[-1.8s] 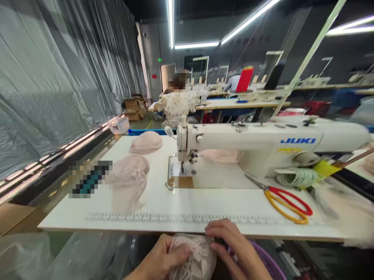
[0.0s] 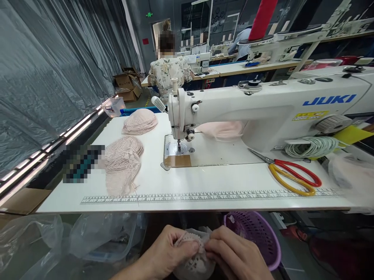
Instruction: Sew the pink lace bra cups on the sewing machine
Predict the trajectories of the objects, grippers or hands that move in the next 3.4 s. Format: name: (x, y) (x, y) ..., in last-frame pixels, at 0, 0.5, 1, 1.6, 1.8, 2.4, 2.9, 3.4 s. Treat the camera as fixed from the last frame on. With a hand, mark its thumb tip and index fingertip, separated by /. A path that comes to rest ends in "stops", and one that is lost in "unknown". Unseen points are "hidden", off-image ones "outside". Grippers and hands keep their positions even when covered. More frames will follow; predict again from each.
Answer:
pink lace bra cup with mesh lining: (195, 255) (189, 250) (192, 263) (189, 266) (183, 267) (189, 271) (186, 270) (180, 268)
left hand: (201, 245)/(195, 264) (195, 248)/(192, 265) (188, 250)/(190, 273) (187, 268)/(185, 270) (191, 271)/(188, 271) (191, 263)/(186, 268) (189, 256)/(183, 266) outside
right hand: (211, 247)/(205, 254) (243, 240)/(239, 249) outside/(202, 263) (190, 267)/(199, 260) (191, 270)/(199, 258) (190, 268)/(200, 258) (186, 266)/(190, 276) (205, 272)/outside

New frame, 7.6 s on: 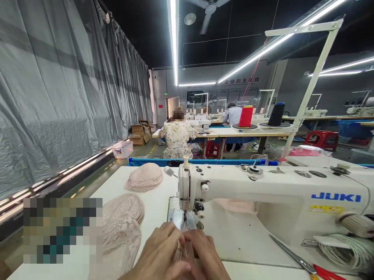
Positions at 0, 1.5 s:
pink lace bra cup with mesh lining: (186, 250) outside

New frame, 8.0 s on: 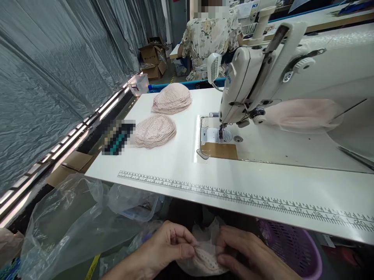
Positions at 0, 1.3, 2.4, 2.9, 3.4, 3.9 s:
pink lace bra cup with mesh lining: (205, 253) (200, 266) (198, 276) outside (201, 279) (203, 270)
left hand: (199, 254)/(198, 250) (199, 264)/(195, 267) outside/(195, 276) outside outside outside/(192, 275)
right hand: (221, 257)/(222, 262) outside/(210, 269) outside/(214, 279) outside (205, 273)/outside outside

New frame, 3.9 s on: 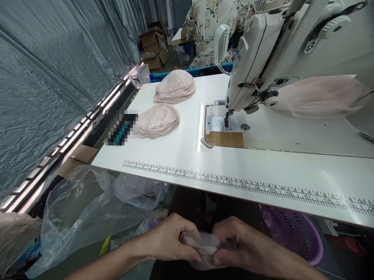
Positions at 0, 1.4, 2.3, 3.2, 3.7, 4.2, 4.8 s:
pink lace bra cup with mesh lining: (207, 251) (205, 256) (207, 261) (188, 208) (193, 229) (200, 241) (196, 247)
left hand: (201, 266)/(196, 255) (198, 261)/(194, 256) (201, 270)/(200, 261) (175, 196)/(169, 201) (186, 236)/(187, 216) (190, 239)/(191, 236) (191, 247)/(189, 247)
right hand: (215, 263)/(228, 267) (215, 279)/(219, 273) (221, 260)/(222, 269) (172, 221)/(165, 206) (193, 217)/(193, 227) (201, 232)/(205, 253) (202, 243)/(196, 236)

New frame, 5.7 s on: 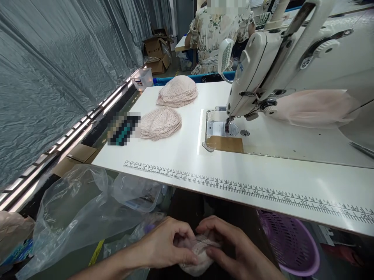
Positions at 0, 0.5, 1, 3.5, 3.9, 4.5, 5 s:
pink lace bra cup with mesh lining: (198, 254) (200, 257) (207, 255) (201, 256) (202, 264) stops
left hand: (200, 267)/(191, 253) (200, 259)/(193, 261) (197, 258)/(199, 262) (184, 268)/(196, 260) (185, 270)/(199, 265) (202, 279)/(203, 271) outside/(206, 270)
right hand: (210, 249)/(199, 235) (205, 248)/(208, 254) (213, 241)/(211, 254) unknown

